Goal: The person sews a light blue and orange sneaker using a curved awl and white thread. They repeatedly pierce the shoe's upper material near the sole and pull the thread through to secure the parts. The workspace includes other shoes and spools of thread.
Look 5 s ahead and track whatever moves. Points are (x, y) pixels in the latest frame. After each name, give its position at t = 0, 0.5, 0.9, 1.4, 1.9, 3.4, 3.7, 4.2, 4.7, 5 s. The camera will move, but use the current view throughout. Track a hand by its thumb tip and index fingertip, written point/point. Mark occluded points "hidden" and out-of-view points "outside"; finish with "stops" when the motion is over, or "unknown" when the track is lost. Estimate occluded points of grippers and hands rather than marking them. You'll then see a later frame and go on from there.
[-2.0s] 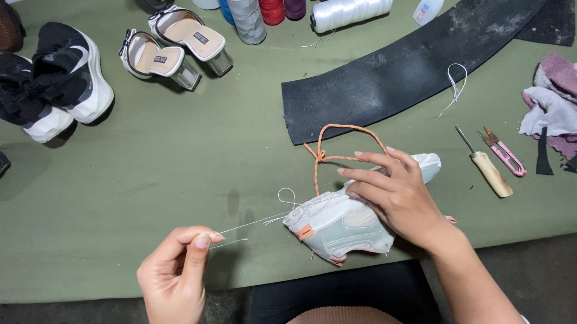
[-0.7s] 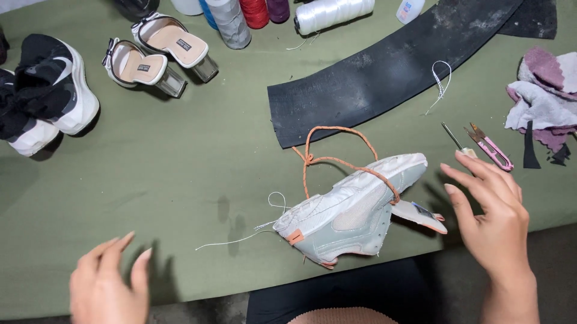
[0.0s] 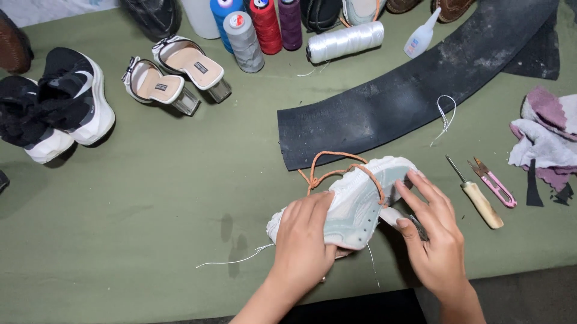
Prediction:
light blue and orange sneaker: (350, 207) (330, 187) (330, 186) (332, 188) (334, 187) (337, 186) (336, 186) (333, 185) stops
white sewing thread: (239, 261) (239, 261) (337, 220) (350, 206) (354, 208) (325, 218) (321, 224) (355, 195) (322, 180) (326, 181)
left hand: (330, 237)/(331, 197) (309, 176)/(311, 185) (308, 174)/(317, 180) (306, 173)/(328, 172) (295, 182)/(297, 188) (300, 182)/(306, 181) (303, 177)/(305, 177) (299, 163)/(289, 180) (284, 160)/(287, 177) (284, 151)/(289, 170)
right hand: (404, 219)/(398, 185) (372, 196)/(373, 189) (354, 205)/(367, 190) (359, 205)/(367, 200) (359, 210)/(359, 212) (335, 218)/(330, 237) (331, 220)/(322, 236) (372, 196)/(358, 203) (339, 199)/(329, 201) (340, 198)/(330, 202)

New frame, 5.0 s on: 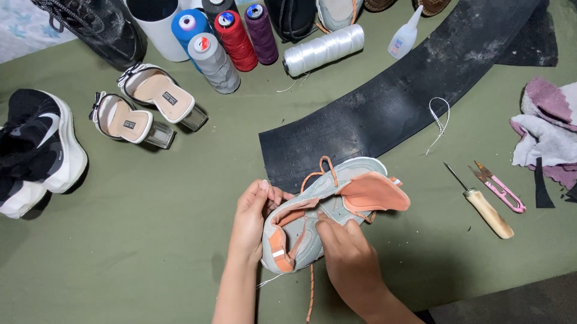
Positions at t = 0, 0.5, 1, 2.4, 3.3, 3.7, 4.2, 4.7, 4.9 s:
white sewing thread: (316, 209) (316, 209) (332, 239) (199, 240) stops
left hand: (267, 182)/(274, 202) (263, 179)/(268, 202) (273, 179)/(277, 204) (340, 266)/(313, 235) (314, 222)/(305, 201) (320, 203)/(322, 188) (321, 203)/(321, 188) (289, 174)/(309, 175) (299, 187)/(317, 193)
right hand: (332, 227)/(322, 233) (327, 230)/(319, 218) (339, 233)/(338, 247) (363, 258)/(352, 244) (331, 250)/(326, 231) (331, 252)/(326, 234) (330, 250)/(325, 232) (337, 230)/(330, 214) (332, 217)/(332, 204)

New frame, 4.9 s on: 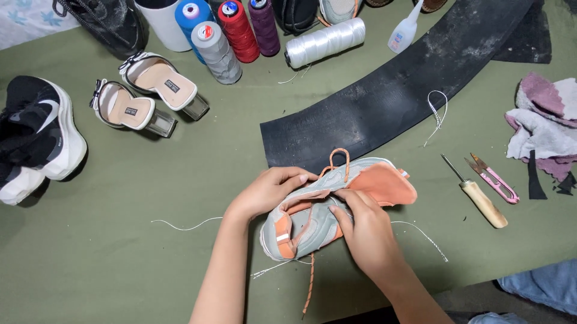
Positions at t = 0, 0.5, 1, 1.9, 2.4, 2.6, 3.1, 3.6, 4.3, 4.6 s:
light blue and orange sneaker: (326, 207) (327, 205) (339, 215) (347, 233) (336, 224) (335, 216) (333, 215) (337, 219) (357, 263) (357, 271)
white sewing thread: (203, 221) (203, 221) (222, 221) (230, 233) (255, 254) (242, 228) (224, 227) (217, 256) (286, 282) (276, 307)
left hand: (303, 176)/(321, 182) (304, 189)/(303, 188) (312, 213)/(315, 210) (317, 223)/(313, 225) (254, 250)/(262, 261) (215, 241)/(226, 257) (166, 245)/(185, 254) (143, 274)/(168, 290) (260, 277)/(257, 293) (263, 293)/(261, 312)
right hand: (335, 206)/(335, 193) (330, 205)/(337, 204) (346, 216)/(348, 228) (370, 248)/(361, 230) (358, 236)/(355, 239) (352, 227)/(349, 232) (351, 228)/(350, 232) (352, 244)/(353, 248) (374, 283)/(373, 285) outside/(388, 318)

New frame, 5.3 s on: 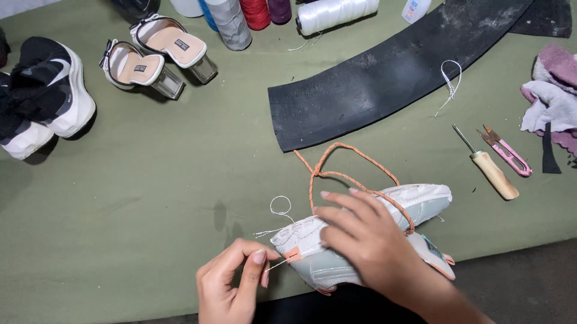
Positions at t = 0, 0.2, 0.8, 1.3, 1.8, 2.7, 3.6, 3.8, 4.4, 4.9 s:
light blue and orange sneaker: (356, 236) (356, 236) (358, 235) (359, 229) (338, 178) (339, 170) (342, 170) (344, 165) (335, 171) (334, 174)
awl with wooden handle: (487, 165) (487, 165) (487, 165) (487, 165) (487, 165) (487, 165) (487, 165) (484, 163) (492, 207) (351, 198)
white sewing thread: (279, 264) (281, 260) (258, 251) (233, 233) stops
left hand: (258, 250)/(275, 261) (262, 245)/(277, 258) (217, 234)/(230, 240) (384, 313)/(376, 251) (299, 155)/(325, 152) (357, 193)/(325, 189) (332, 176)/(330, 174) (322, 157)/(319, 149) (316, 178)/(308, 158) (315, 178)/(308, 159)
right hand: (329, 237)/(328, 244) (354, 222)/(353, 225) (404, 228)/(401, 213) (387, 286)/(380, 272) (378, 223)/(372, 199) (360, 198)/(366, 192) (435, 189)/(434, 183) (489, 166)/(508, 153) (505, 215)/(491, 197) (358, 204)/(343, 185)

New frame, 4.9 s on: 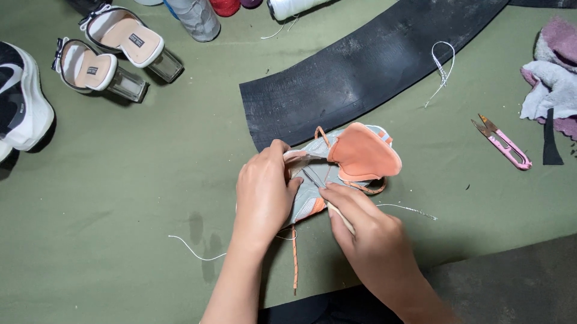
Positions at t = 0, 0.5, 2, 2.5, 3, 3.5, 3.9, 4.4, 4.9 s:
left hand: (296, 182)/(286, 163) (282, 167)/(283, 166) (286, 165)/(283, 168) (287, 165)/(283, 166) (287, 165)/(283, 167) (287, 165)/(283, 168) (284, 164)/(282, 167) (288, 163)/(279, 166) (289, 164)/(286, 165)

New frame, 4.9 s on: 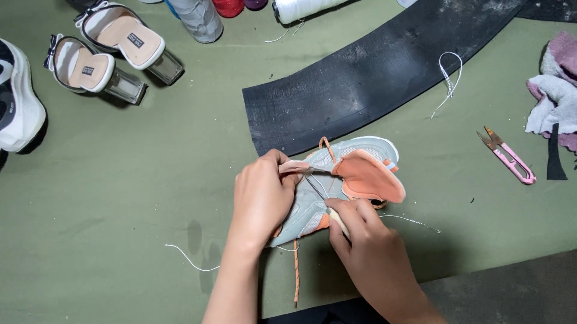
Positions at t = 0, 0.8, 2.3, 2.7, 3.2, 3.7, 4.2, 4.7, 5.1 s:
awl with wooden handle: (335, 216) (336, 216) (337, 213) (334, 211) (330, 205) (325, 202) (336, 200) (331, 198) (333, 192)
left hand: (292, 174)/(289, 174) (288, 173)/(294, 172) (298, 175)/(301, 177) (301, 172)/(291, 178) (294, 181)/(296, 178) (287, 182)/(289, 177) (284, 181)/(290, 181) stops
right hand: (337, 221)/(328, 208) (337, 221)/(328, 207) (334, 220)/(329, 204) (332, 216)/(329, 203) (340, 214)/(328, 203) (329, 221)/(320, 206) (331, 204)/(325, 189) (324, 202)/(321, 187) (332, 195)/(325, 187)

